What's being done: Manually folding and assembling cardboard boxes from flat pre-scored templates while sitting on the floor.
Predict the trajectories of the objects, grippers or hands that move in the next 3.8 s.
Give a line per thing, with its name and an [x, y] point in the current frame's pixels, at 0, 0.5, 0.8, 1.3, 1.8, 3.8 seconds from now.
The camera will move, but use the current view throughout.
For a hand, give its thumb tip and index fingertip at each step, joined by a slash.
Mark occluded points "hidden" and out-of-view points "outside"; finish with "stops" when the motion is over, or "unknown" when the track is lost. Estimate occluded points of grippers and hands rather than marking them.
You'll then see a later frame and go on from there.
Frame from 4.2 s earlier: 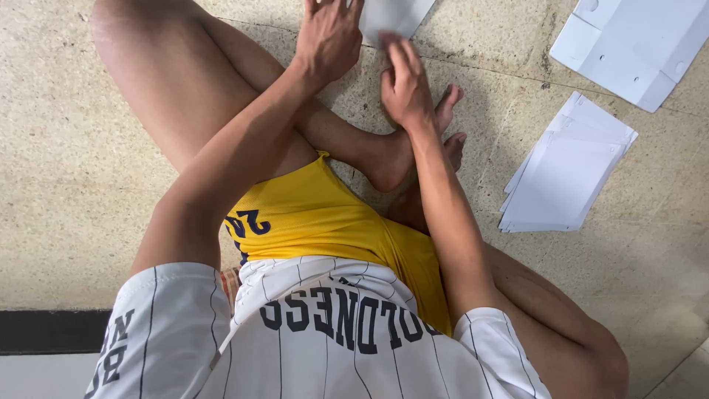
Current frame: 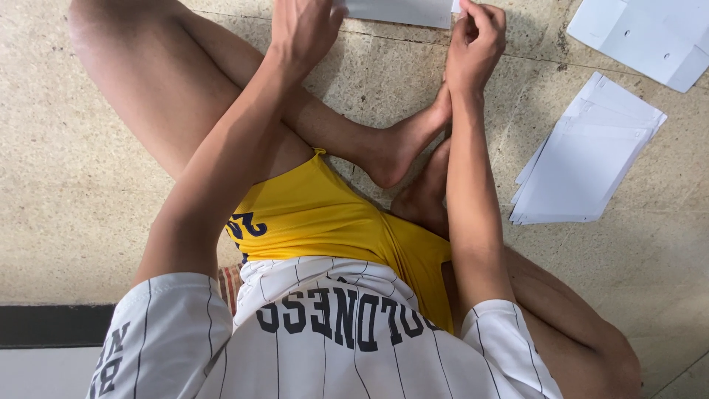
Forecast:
shallow white cardboard box lid: [397, 9] [398, 10] [417, 7] [406, 3] outside outside
right hand: [466, 13]/outside [429, 21]/outside [451, 11]/outside [440, 23]/outside [428, 22]/outside [440, 31]/outside

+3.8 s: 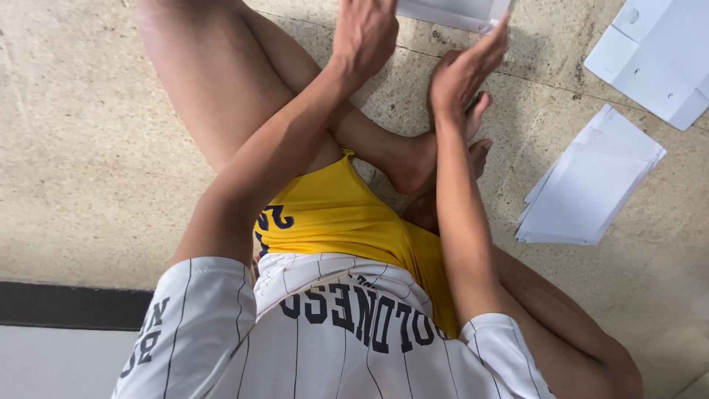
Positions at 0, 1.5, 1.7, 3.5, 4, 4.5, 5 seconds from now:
shallow white cardboard box lid: [449, 10] [431, 31] [427, 34] [412, 27] [440, 1] outside outside
left hand: [377, 15]/outside [391, 45]/[414, 18] [393, 41]/[409, 20] unknown
right hand: [468, 52]/[508, 16] [473, 36]/[515, 29] [478, 37]/[499, 21] [474, 34]/[460, 38] [484, 30]/[463, 33] [482, 6]/[469, 4] outside

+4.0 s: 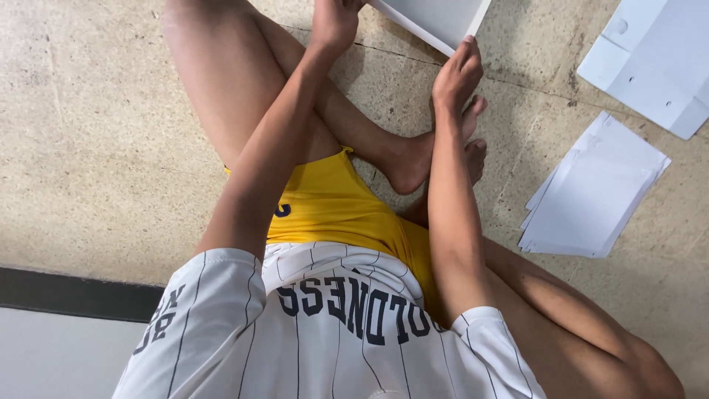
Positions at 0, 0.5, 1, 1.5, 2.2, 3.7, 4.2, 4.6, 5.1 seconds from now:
shallow white cardboard box lid: [432, 16] [434, 6] outside outside outside outside outside outside [488, 17]
right hand: [473, 40]/[455, 45] [466, 15]/[457, 16] outside outside outside [639, 203]/[664, 148] outside [514, 122]/[542, 89] [463, 81]/[472, 73]

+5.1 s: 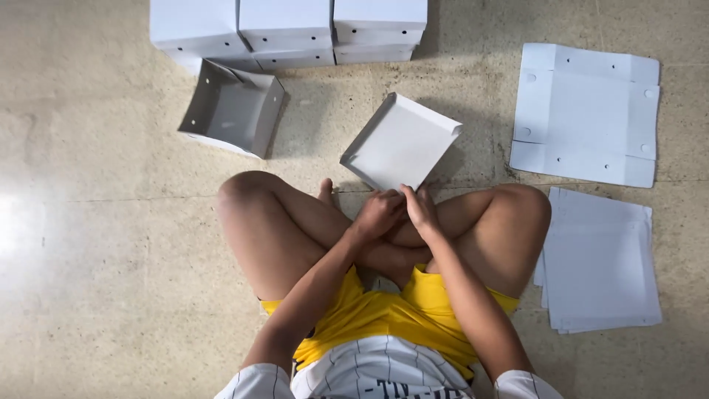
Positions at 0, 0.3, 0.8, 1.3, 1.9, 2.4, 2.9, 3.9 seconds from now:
shallow white cardboard box lid: [401, 144] [404, 159] [390, 159] [380, 147] stops
left hand: [404, 208]/[405, 203] [408, 215]/[411, 210] [400, 215]/[407, 202] [398, 196]/[403, 184] [404, 194]/[405, 192] [399, 190]/[401, 190] stops
right hand: [398, 180]/[410, 176] [415, 190]/[430, 183] [408, 203]/[417, 192] [411, 185]/[413, 186] [410, 187]/[407, 192] [409, 186]/[404, 189] [408, 188]/[405, 190] [402, 192]/[401, 189]

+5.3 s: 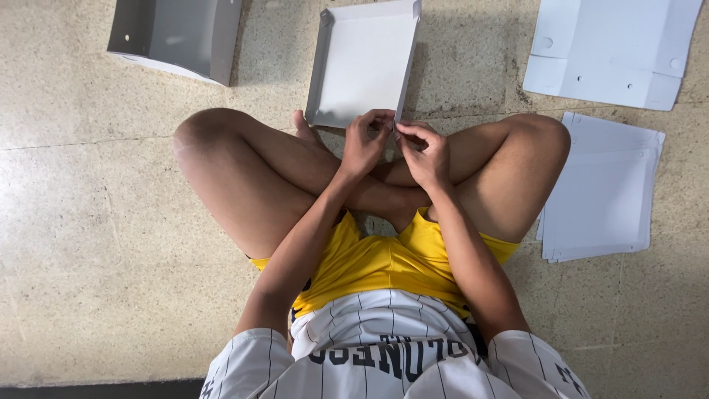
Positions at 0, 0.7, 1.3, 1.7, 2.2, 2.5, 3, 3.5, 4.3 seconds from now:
shallow white cardboard box lid: [362, 67] [363, 69] [363, 72] [361, 72] [392, 66] [416, 73] [399, 63] [394, 52] [398, 52]
left hand: [389, 122]/[395, 114] [391, 124]/[396, 111] [389, 126]/[394, 115] [398, 127]/[396, 118] [391, 136]/[400, 131] [370, 120]/[381, 103] [348, 108]/[352, 81] [360, 90]/[336, 81] [346, 81]/[337, 68]
right hand: [396, 135]/[397, 125] [397, 137]/[399, 127] [400, 140]/[399, 129] [401, 138]/[396, 130] [449, 99]/[464, 90] [464, 81]/[478, 63] [424, 112]/[454, 76] [423, 103]/[440, 77] [436, 98]/[446, 73]

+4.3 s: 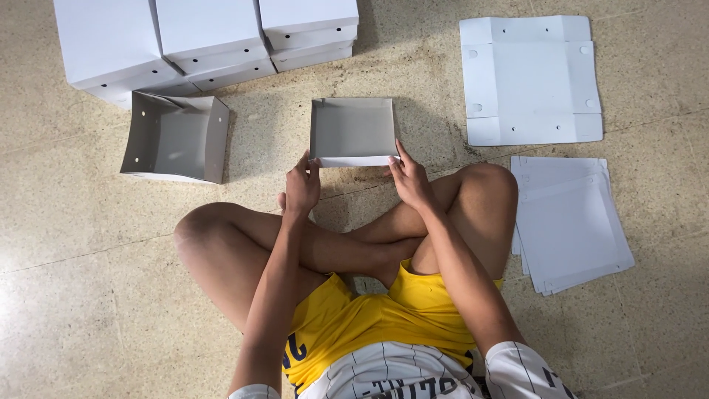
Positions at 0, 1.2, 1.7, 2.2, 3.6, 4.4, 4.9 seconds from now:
shallow white cardboard box lid: [353, 132] [331, 136] [315, 145] [313, 145] [306, 143] [305, 143] [305, 151]
left hand: [315, 160]/[308, 151] [366, 181]/[372, 174] [359, 175]/[364, 173] [361, 178]/[364, 172] [357, 169]/[360, 166] [351, 167]/[357, 168] [355, 172]/[359, 170]
right hand: [392, 161]/[396, 140] [371, 178]/[370, 152] [364, 180]/[373, 159] [361, 180]/[367, 158] [361, 176]/[361, 171] stops

